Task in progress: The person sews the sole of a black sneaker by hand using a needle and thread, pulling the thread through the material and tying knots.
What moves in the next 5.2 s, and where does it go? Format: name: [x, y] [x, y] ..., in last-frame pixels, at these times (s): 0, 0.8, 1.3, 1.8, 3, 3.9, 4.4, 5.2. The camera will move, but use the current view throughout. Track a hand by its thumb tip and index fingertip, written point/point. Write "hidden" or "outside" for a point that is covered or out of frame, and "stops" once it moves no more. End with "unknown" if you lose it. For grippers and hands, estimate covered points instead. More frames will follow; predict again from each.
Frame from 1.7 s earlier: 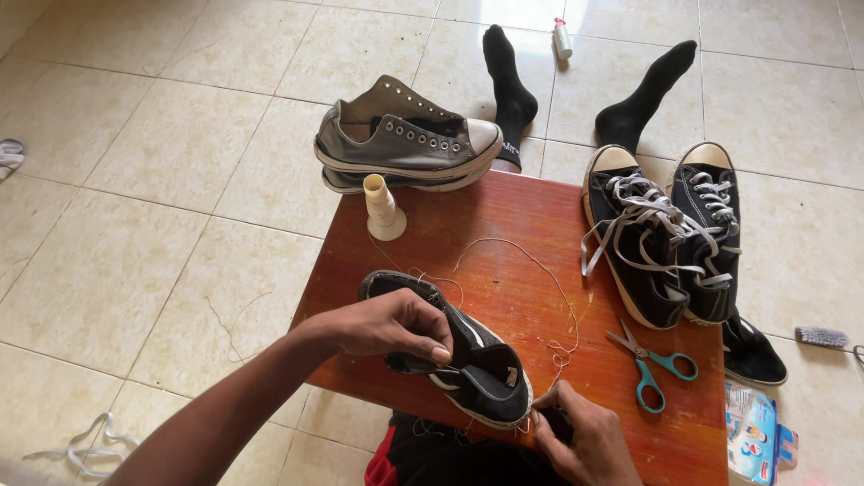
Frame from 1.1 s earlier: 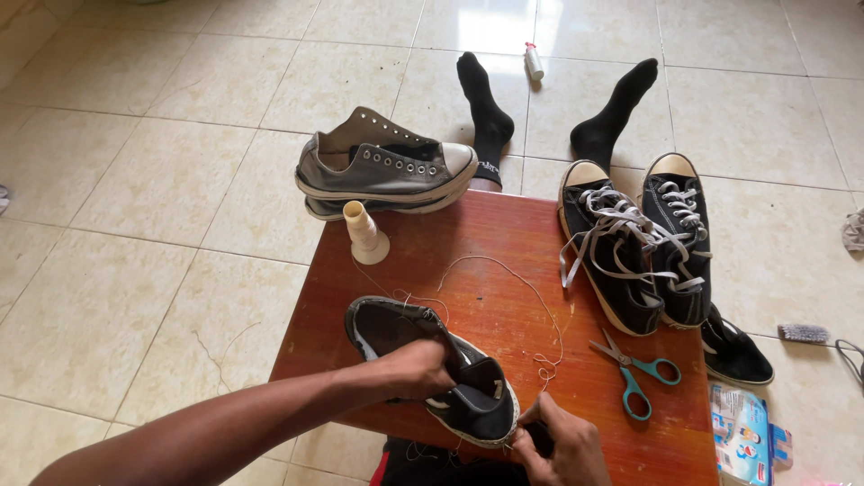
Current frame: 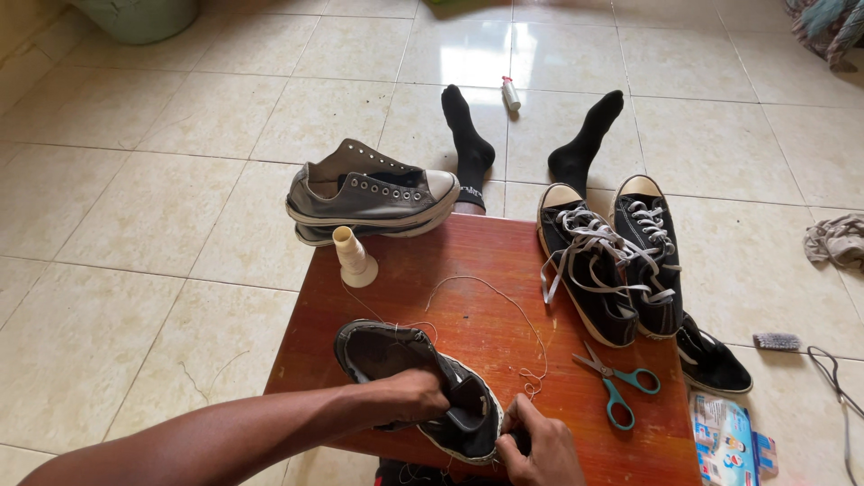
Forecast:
black-handled sewing awl: [520, 440] [520, 443] [522, 453] [531, 449] [558, 458] [601, 473] [590, 457] [552, 425]
beige sewing thread: [531, 324] [531, 329] [534, 330] [537, 331] [538, 351] stops
left hand: [442, 407]/[424, 410] [435, 412]/[416, 401] [431, 408]/[424, 405] [437, 405]/[437, 399] [424, 403]/[410, 399] [421, 406]/[407, 401] [407, 399]/[399, 399] [413, 374]/[396, 383]
right hand: [504, 439]/[511, 435] [506, 444]/[511, 430] [500, 466]/[515, 451] [515, 442]/[528, 438] [524, 451]/[526, 455] [577, 472]/[570, 471] [553, 458]/[556, 456] [525, 427]/[534, 413]

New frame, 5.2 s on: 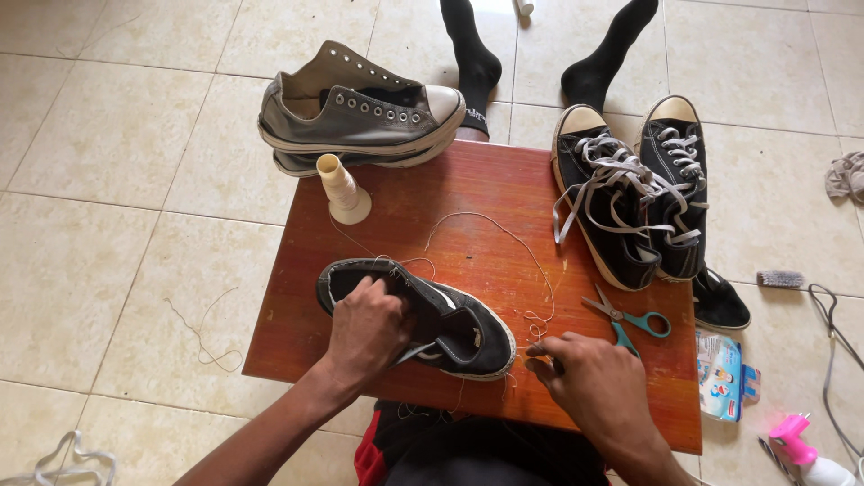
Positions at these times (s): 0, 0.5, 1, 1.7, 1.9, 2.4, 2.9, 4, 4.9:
black-handled sewing awl: [555, 364] [542, 326] [582, 329] [637, 274] [654, 271] [575, 291] [564, 343] [595, 369] [589, 364]
beige sewing thread: [548, 290] [541, 272] [515, 292] [560, 294] [571, 286] [525, 291] [531, 293] [538, 302] [542, 307]
left hand: [409, 312]/[392, 322] [412, 325]/[390, 326] [403, 315]/[385, 319] [545, 342]/[574, 309] [564, 295]/[563, 293] [457, 247]/[457, 209] [467, 347]/[444, 328] [370, 298]/[381, 308] [401, 299]/[401, 299]
right hand: [527, 366]/[536, 352] [530, 357]/[525, 350] [539, 336]/[559, 343] [576, 275]/[580, 292] [592, 270]/[595, 286] [551, 283]/[557, 279] [538, 344]/[541, 341] [560, 366]/[561, 373] [558, 351]/[563, 366]

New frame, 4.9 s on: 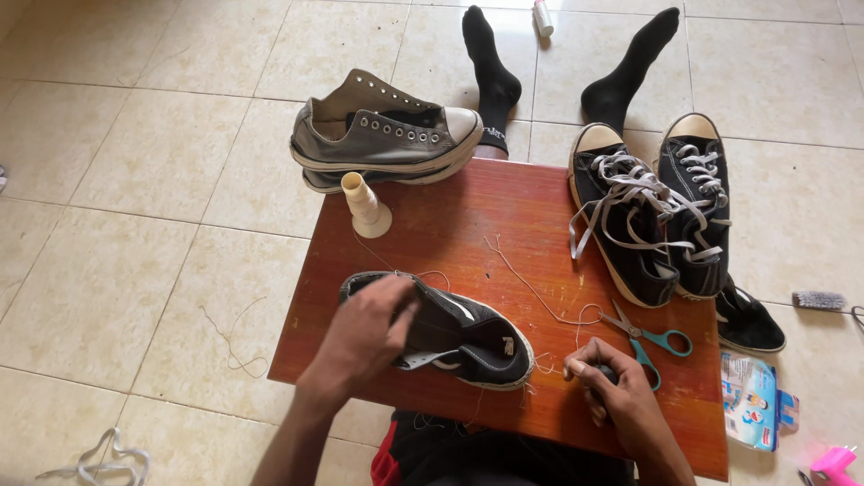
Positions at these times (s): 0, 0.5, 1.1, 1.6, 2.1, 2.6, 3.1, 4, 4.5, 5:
black sneaker with white stripe: [439, 331] [441, 331] [439, 327] [438, 326] [446, 329] [446, 329] [452, 322] [455, 310] [465, 298] [467, 297]
black-handled sewing awl: [603, 375] [602, 375] [595, 375] [591, 372] [592, 377] [591, 384] [581, 422] [577, 433] [581, 412] [578, 408]
left hand: [417, 305]/[417, 305] [423, 313]/[392, 320] [397, 326]/[394, 332] [396, 326]/[394, 332] [466, 243]/[456, 225] [448, 268]/[419, 285] [504, 355]/[452, 357] [469, 363]/[447, 346] [494, 343]/[472, 333] [496, 344]/[476, 335]
right hand: [572, 361]/[577, 378] [574, 363]/[576, 377] [569, 362]/[568, 374] [563, 361]/[561, 371] [564, 365]/[561, 376] [562, 372]/[564, 384] [547, 409]/[559, 426] [555, 425]/[539, 378] [550, 405]/[550, 392] [548, 399]/[543, 387]

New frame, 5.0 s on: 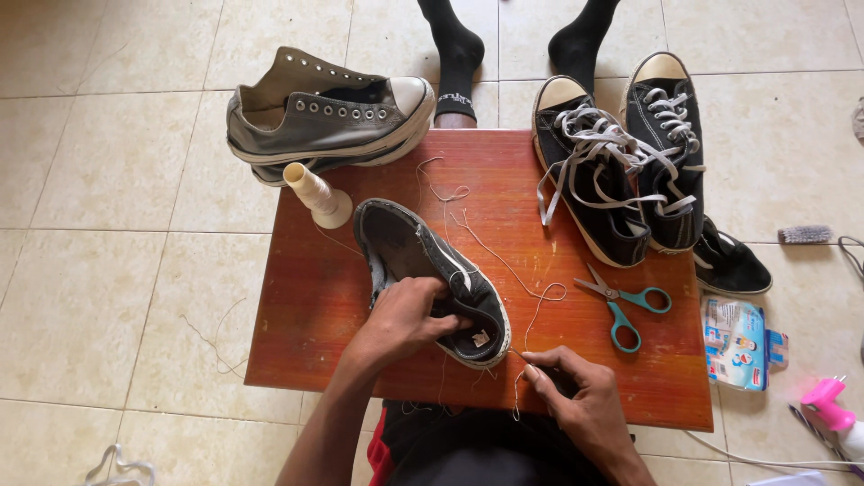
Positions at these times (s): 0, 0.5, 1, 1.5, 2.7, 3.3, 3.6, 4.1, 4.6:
black-handled sewing awl: [558, 379] [556, 376] [552, 363] [542, 357] [529, 358] [521, 357] [522, 349] [514, 346] [547, 345]
left hand: [468, 325]/[449, 317] [468, 323]/[449, 317] [471, 326]/[459, 318] [470, 327]/[472, 334] [472, 323]/[473, 331] [472, 321]/[475, 328] [472, 320]/[472, 326] [472, 321]/[474, 328] [426, 292]/[422, 294]
right hand: [527, 373]/[521, 361] [527, 371]/[519, 360] [524, 363]/[524, 365] [523, 357]/[519, 359] [507, 352]/[508, 355] [503, 353]/[508, 353] [500, 346]/[501, 351] [495, 345]/[508, 352] [527, 348]/[531, 352]

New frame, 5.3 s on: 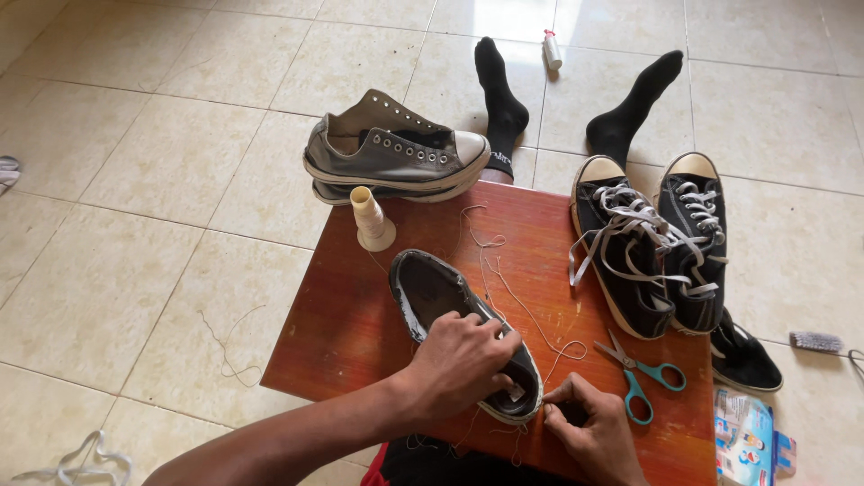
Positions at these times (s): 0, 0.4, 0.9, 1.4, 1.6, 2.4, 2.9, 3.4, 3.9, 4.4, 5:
black sneaker with white stripe: [460, 332] [473, 343] [473, 343] [473, 340] [472, 339] [454, 346] [448, 349] [448, 347] [448, 347] [446, 348] [455, 352]
black-handled sewing awl: [571, 412] [571, 411] [572, 413] [564, 424] [561, 421] [550, 419] [549, 408] [547, 401] [540, 396] [537, 398] [542, 405]
left hand: [511, 384]/[501, 350] [488, 341]/[496, 341] [442, 361]/[446, 365] [460, 349]/[473, 353] [465, 354]/[474, 360] [458, 358]/[462, 351] [452, 366]/[450, 367] [452, 365]/[446, 366] [455, 372]/[450, 362] [457, 377]/[442, 367] [446, 357]/[430, 356]
right hand: [548, 408]/[550, 413] [547, 407]/[550, 411] [548, 410]/[550, 414] [543, 417]/[550, 415] [538, 419]/[549, 414] [529, 412]/[541, 417] [531, 404]/[538, 408] [531, 403]/[535, 399] [523, 402]/[528, 398] [521, 399]/[530, 396] [543, 423]/[533, 402]

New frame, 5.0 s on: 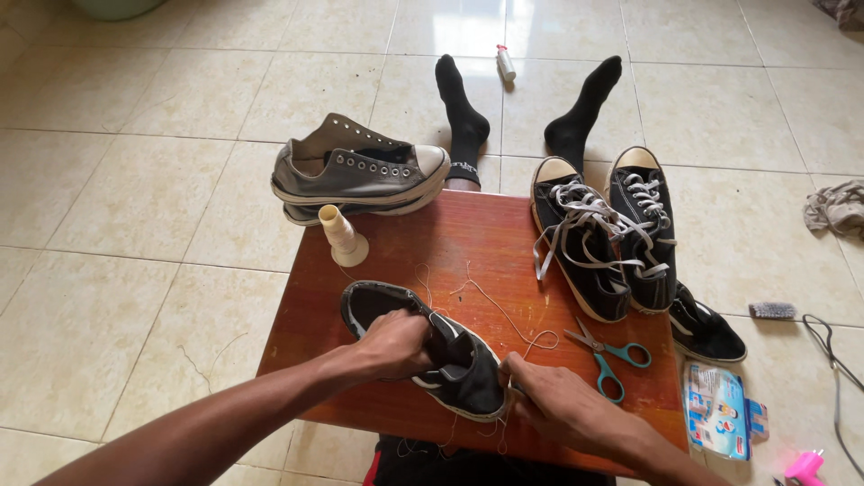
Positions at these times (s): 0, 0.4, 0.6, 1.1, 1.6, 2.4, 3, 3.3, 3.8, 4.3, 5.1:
black sneaker with white stripe: [432, 348] [433, 352] [434, 350] [434, 343] [436, 340] [442, 316] [421, 318] [427, 339] [451, 347] [434, 341] [432, 346]
black-handled sewing awl: [518, 390] [525, 397] [534, 396] [536, 387] [555, 387] [583, 393] [542, 393] [524, 393] [584, 409] [562, 397] [570, 414]
beige sewing thread: [509, 317] [509, 319] [509, 317] [508, 316] [510, 321] [530, 336] [460, 277] [499, 308] [514, 325] [523, 333] [520, 333]
left hand: [424, 355]/[409, 355] [430, 364]/[413, 360] [430, 365]/[413, 364] [430, 363]/[415, 363] [450, 366]/[429, 363] [423, 281]/[405, 293] [419, 274]/[406, 265] [415, 256]/[391, 231] [442, 298]/[411, 308] [458, 338]/[449, 340] [430, 358]/[425, 364]
right hand: [521, 407]/[509, 388] [512, 400]/[530, 397] [516, 402]/[534, 394] [523, 396]/[541, 390] [519, 395]/[565, 387] [546, 387]/[549, 375] [480, 369]/[479, 295] [486, 412]/[503, 349] [547, 391]/[548, 374] [534, 380]/[534, 377] [544, 387]/[540, 404]

